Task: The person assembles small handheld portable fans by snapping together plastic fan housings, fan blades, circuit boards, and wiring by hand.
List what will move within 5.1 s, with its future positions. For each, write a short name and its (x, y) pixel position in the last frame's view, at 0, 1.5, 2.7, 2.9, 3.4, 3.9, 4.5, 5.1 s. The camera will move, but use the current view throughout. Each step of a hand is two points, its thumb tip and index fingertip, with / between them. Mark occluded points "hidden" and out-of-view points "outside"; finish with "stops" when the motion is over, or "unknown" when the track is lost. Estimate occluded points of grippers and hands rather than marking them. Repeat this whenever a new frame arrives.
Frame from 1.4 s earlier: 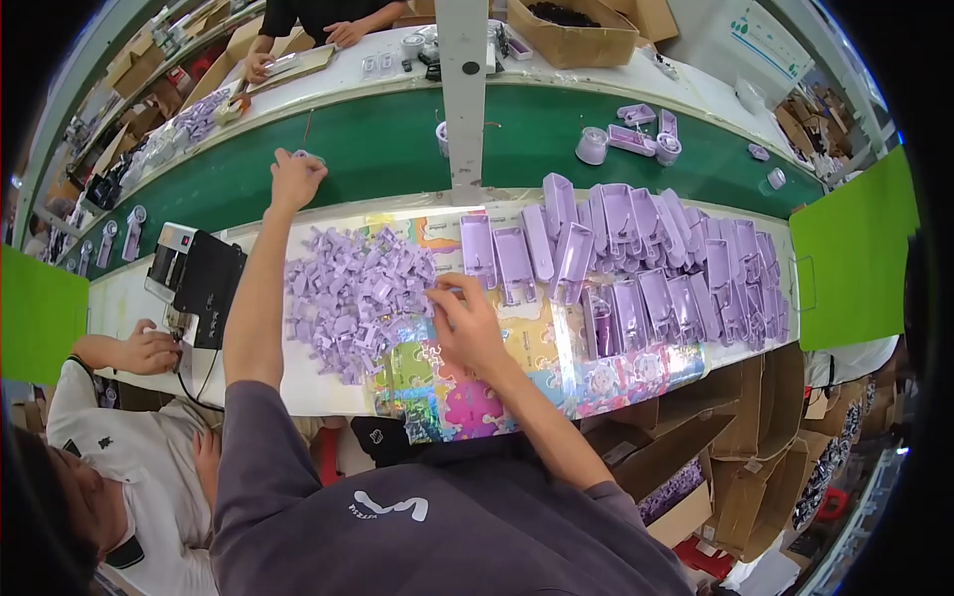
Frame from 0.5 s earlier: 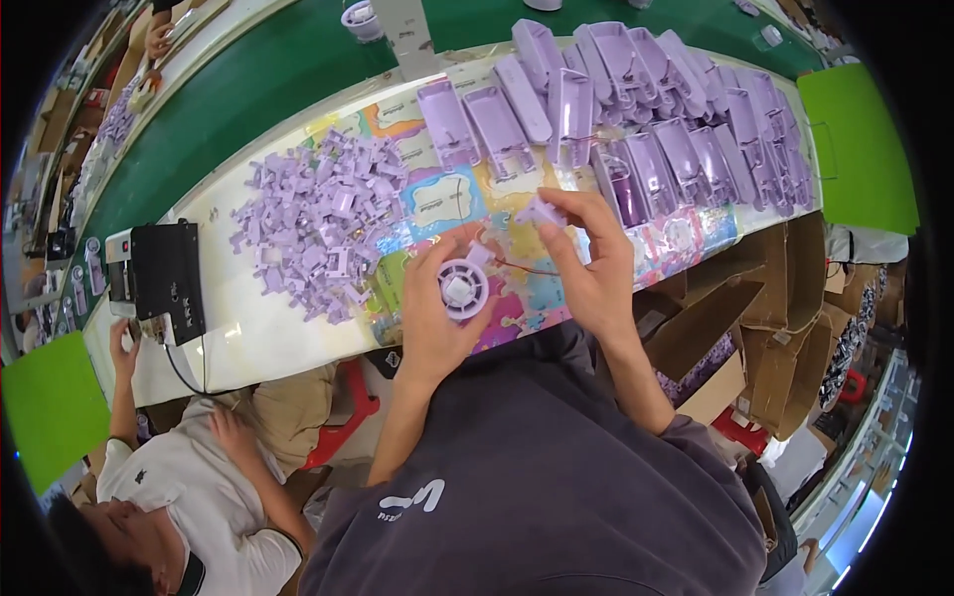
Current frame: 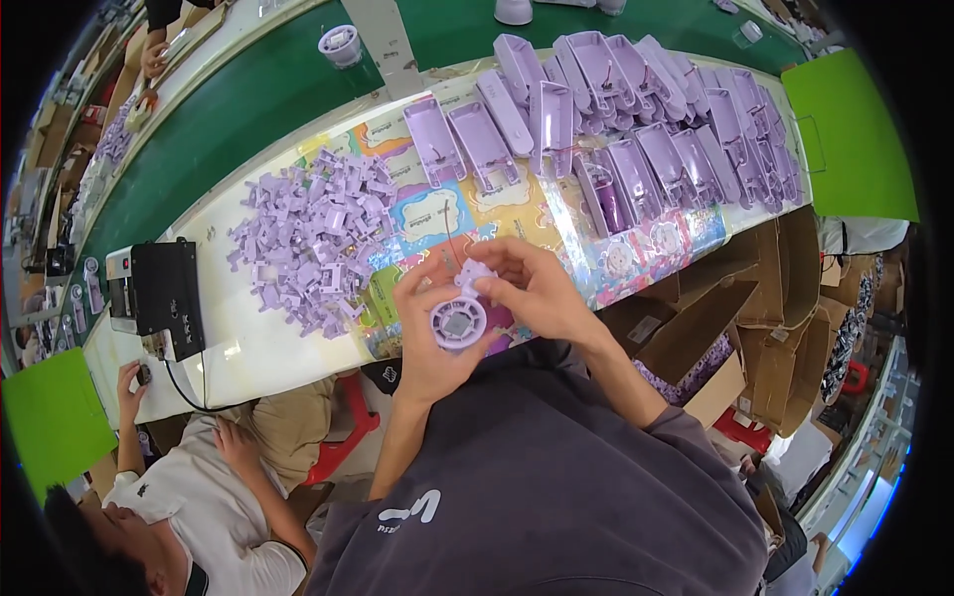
round purple fan head: (458, 320) (559, 255) (558, 229) (549, 230) (485, 229) (193, 116) (155, 144) (155, 144)
small purple hinge piece: (475, 276) (561, 222) (502, 232) (494, 232) (427, 251) (195, 131) (156, 160) (156, 160)
purple fan handle shell: (432, 140) (446, 140) (472, 237) (461, 237) (385, 260) (201, 160) (160, 183) (160, 183)
round purple fan head: (340, 46) (340, 46) (340, 46) (340, 46) (340, 46) (340, 46) (241, 36) (259, 222)
left hand: (488, 327)/(453, 286) (400, 158)/(448, 123) (474, 262)/(486, 193) (477, 248)/(476, 198) (418, 273)/(419, 219) (198, 145)/(202, 155) (271, 93)/(260, 73) (312, 231)/(274, 185)
right hand: (479, 285)/(468, 254) (526, 274)/(558, 211) (548, 247)/(531, 184) (544, 249)/(518, 184) (484, 255)/(444, 186) (402, 241)/(383, 208) (407, 245)/(391, 223) (414, 225)/(413, 194)

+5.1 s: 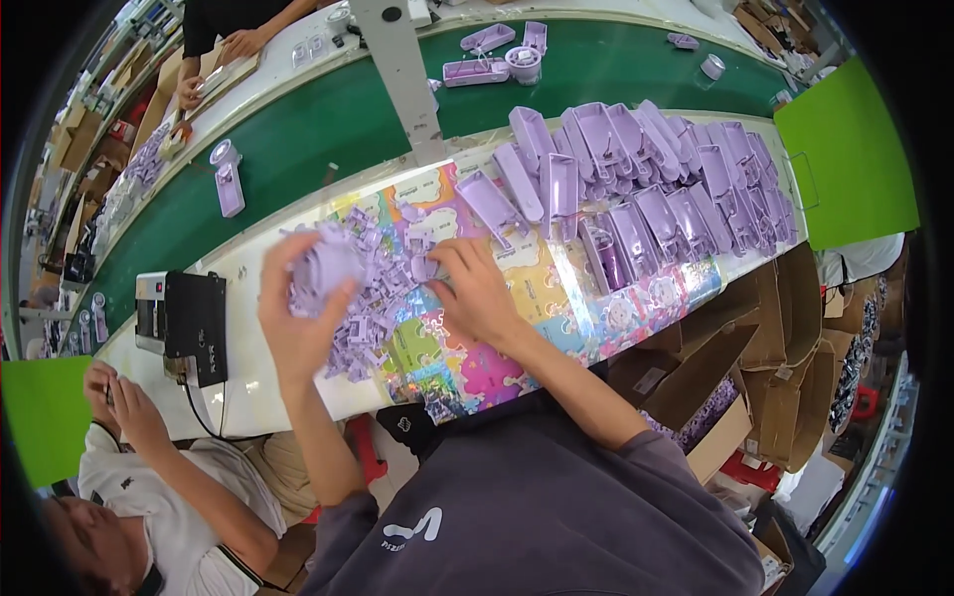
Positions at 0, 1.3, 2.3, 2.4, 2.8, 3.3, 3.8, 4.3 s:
round purple fan head: (324, 274) (402, 354) (441, 371) (449, 376) (523, 321) (604, 300) (580, 290) (563, 298)
small purple hinge piece: (425, 270) (423, 316) (464, 341) (475, 347) (529, 276) (584, 292) (531, 295) (515, 298)
purple fan handle shell: (487, 204) (487, 204) (487, 204) (487, 204) (487, 204) (489, 226) (482, 293) (473, 296)
left hand: (344, 284)/(312, 239) (424, 358)/(405, 314) (447, 351)/(444, 339) (455, 357)/(452, 349) (492, 308)/(495, 274) (473, 249)/(473, 232) (490, 315)/(497, 256) (489, 312)/(492, 261)
right hand: (432, 284)/(433, 256) (422, 292)/(427, 283) (470, 354)/(464, 323) (478, 365)/(467, 333) (487, 373)/(523, 291) (567, 311)/(594, 249) (547, 309)/(536, 257) (559, 296)/(514, 261)

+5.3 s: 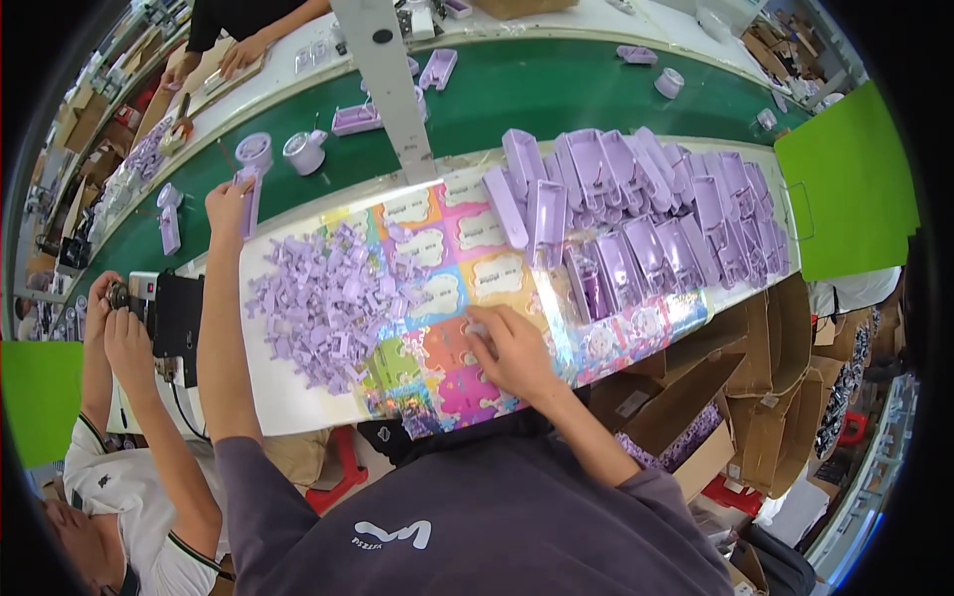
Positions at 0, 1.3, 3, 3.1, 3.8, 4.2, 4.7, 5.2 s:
round purple fan head: (253, 150) (198, 176) stops
small purple hinge piece: (249, 173) (198, 193) stops
purple fan handle shell: (246, 206) (202, 212) stops
round purple fan head: (304, 152) (302, 246) (414, 365) (418, 369) (464, 318) (476, 330) (476, 335) (477, 321)
small purple hinge piece: hidden (402, 227) (442, 337) (443, 341) (480, 288) (476, 309) (481, 319) (474, 304)
purple fan handle shell: (442, 83) (442, 83) (442, 83) (442, 83) (442, 83) (313, 101) (321, 128) (337, 174)
purple fan handle shell: (438, 69) (438, 69) (438, 69) (438, 69) (438, 69) (438, 69) (400, 111) (358, 167)
left hand: (251, 178)/(248, 184) (332, 260)/(296, 209) (424, 348)/(425, 331) (423, 352)/(423, 340) (419, 290)/(429, 269) (302, 112)/(299, 106) (336, 93)/(329, 87) (345, 161)/(332, 153)
right hand: (473, 339)/(471, 307) (409, 233)/(410, 220) (447, 352)/(438, 318) (448, 358)/(437, 325) (437, 349)/(464, 284) (453, 348)/(466, 291) (453, 351)/(472, 294) (455, 339)/(469, 285)

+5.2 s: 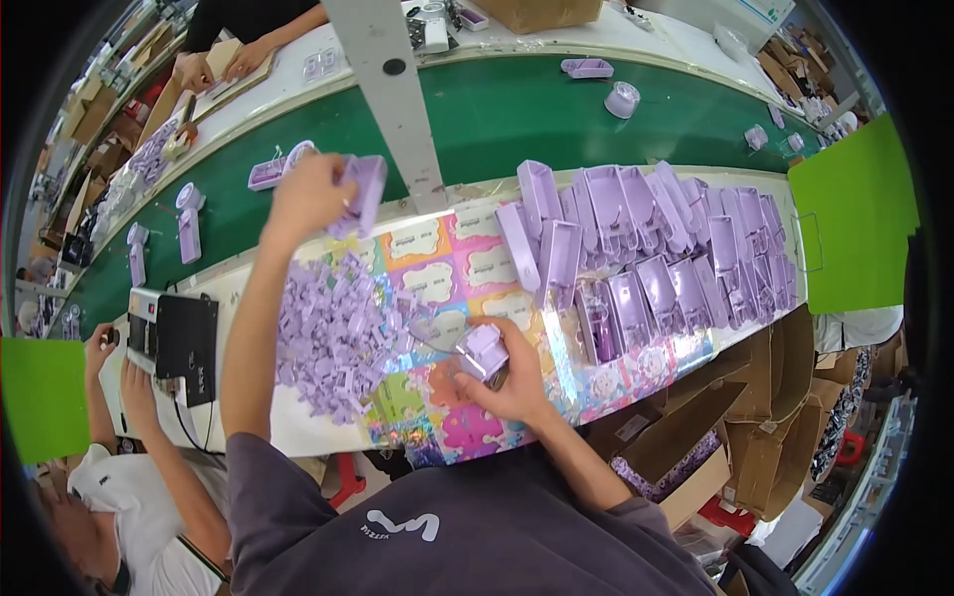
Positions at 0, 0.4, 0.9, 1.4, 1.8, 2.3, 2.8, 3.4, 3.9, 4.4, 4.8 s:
round purple fan head: (483, 355) (488, 348) (486, 352) (488, 351) (486, 353) (482, 358) (498, 371) (500, 367) (499, 362) (490, 355) (495, 373)
small purple hinge piece: (481, 340) (490, 331) (487, 337) (483, 335) (471, 335) (451, 347) (465, 370) (461, 371) (443, 361) (440, 354) (445, 375)
purple fan handle shell: (344, 201) (368, 246) (370, 244) (370, 244) (370, 244) (370, 244) (370, 244) (380, 254) (402, 340) (411, 349) (411, 369)
purple fan handle shell: (367, 194) (407, 239) (417, 237) stops
purple fan assembly with battery: (279, 170) (279, 170) (268, 174) (261, 181) (273, 234) (238, 274) (237, 276) (232, 295) stops
left hand: (353, 181)/(340, 171) (392, 203)/(365, 209) (312, 166)/(282, 153) (274, 228)/(275, 194) (268, 301)/(272, 279) (245, 314)/(242, 298) (246, 294)/(244, 272) (361, 266)/(366, 260) (395, 365)/(408, 309) (436, 382)/(439, 322) (432, 388)/(441, 344)
right hand: (461, 374)/(477, 320) (465, 372)/(482, 319) (459, 371)/(493, 314) (460, 372)/(490, 316) (466, 375)/(489, 320) (462, 384)/(483, 322) (482, 394)/(494, 336) (485, 393)/(498, 338) (482, 388)/(495, 324) (488, 379)/(475, 325) (491, 388)/(473, 343)

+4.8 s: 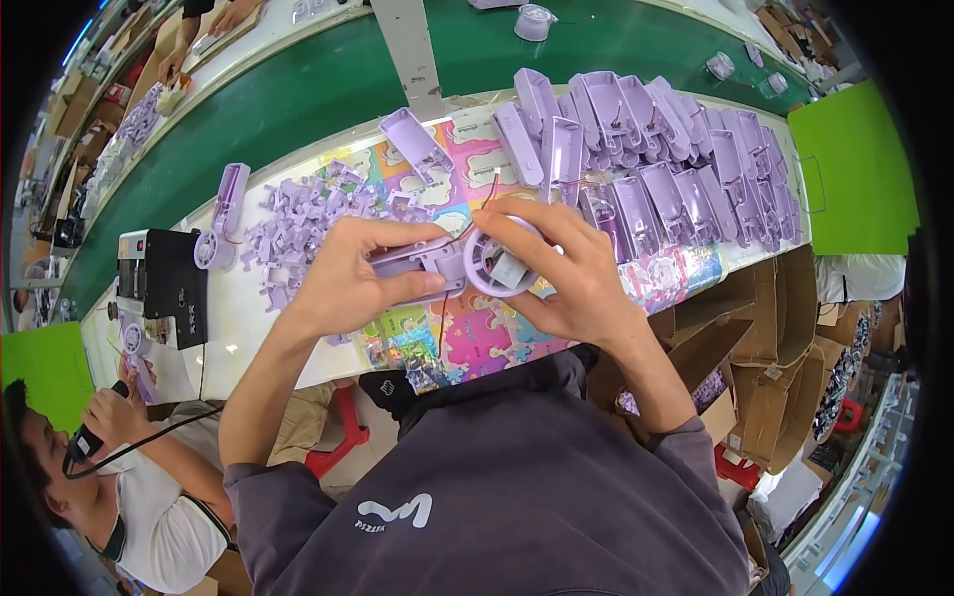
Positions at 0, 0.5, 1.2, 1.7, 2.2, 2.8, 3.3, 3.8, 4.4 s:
round purple fan head: (502, 256) (318, 69) (274, 71) stops
small purple hinge piece: (447, 265) (302, 98) (272, 89) stops
purple fan handle shell: (410, 270) (286, 139) (282, 113) stops
purple fan assembly with battery: (224, 216) (224, 216) (224, 216) (224, 216) (226, 216) (350, 229) (472, 272) (502, 286) (521, 307)
left hand: (434, 283)/(442, 236) (302, 107)/(304, 100) (282, 80)/(270, 74) (311, 148)/(306, 131) (235, 237)/(213, 214) (319, 275)/(305, 217) (469, 317)/(422, 261) (492, 350)/(441, 292) (506, 381)/(444, 310)
right hand: (498, 281)/(478, 215) (465, 285)/(466, 230) (440, 278)/(434, 244) (447, 270)/(450, 251) (460, 258)/(453, 240) (455, 261)/(462, 186) (618, 167)/(567, 185) (653, 152)/(625, 177) (675, 166)/(648, 182)

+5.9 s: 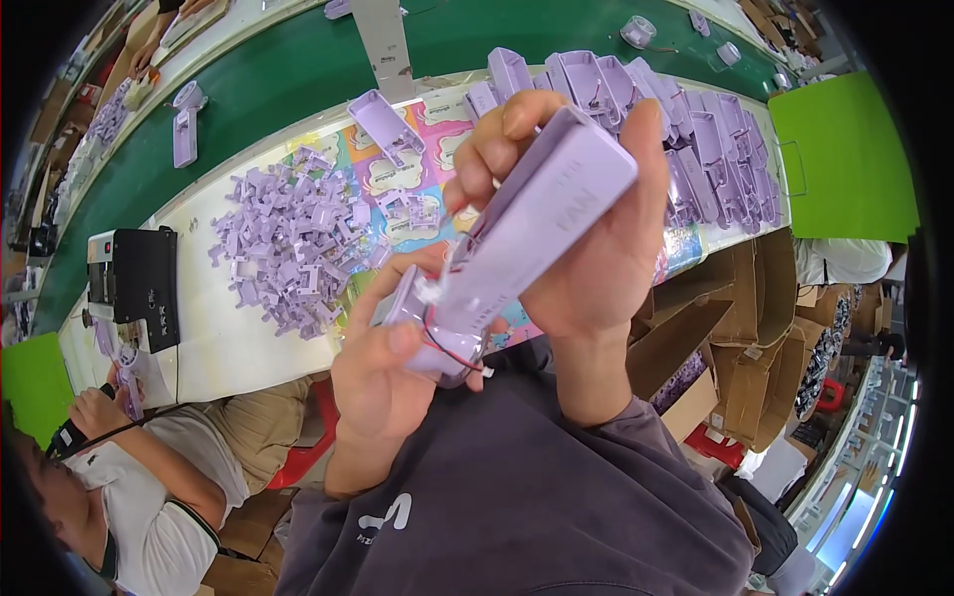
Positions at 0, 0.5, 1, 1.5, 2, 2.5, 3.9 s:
purple fan assembly with battery: (504, 249) (479, 236) (449, 238) (271, 144) (236, 92) (211, 102) (211, 102)
purple fan handle shell: (338, 7) (338, 7) (338, 7) (338, 7) (338, 7) outside (415, 226)
small purple hinge piece: hidden hidden hidden hidden hidden (423, 216) (481, 222)
left hand: (391, 317)/(447, 251) (328, 272)/(464, 251) (433, 327)/(366, 255) (282, 193)/(238, 175) (243, 70)/(217, 68) (311, 24)/(303, 15) (412, 259)/(383, 218)
right hand: (658, 106)/(518, 124) (639, 106)/(512, 107) (583, 131)/(495, 119) (467, 222)/(459, 194) (439, 258)/(440, 248) (427, 272)/(416, 227) (480, 233)/(488, 222)

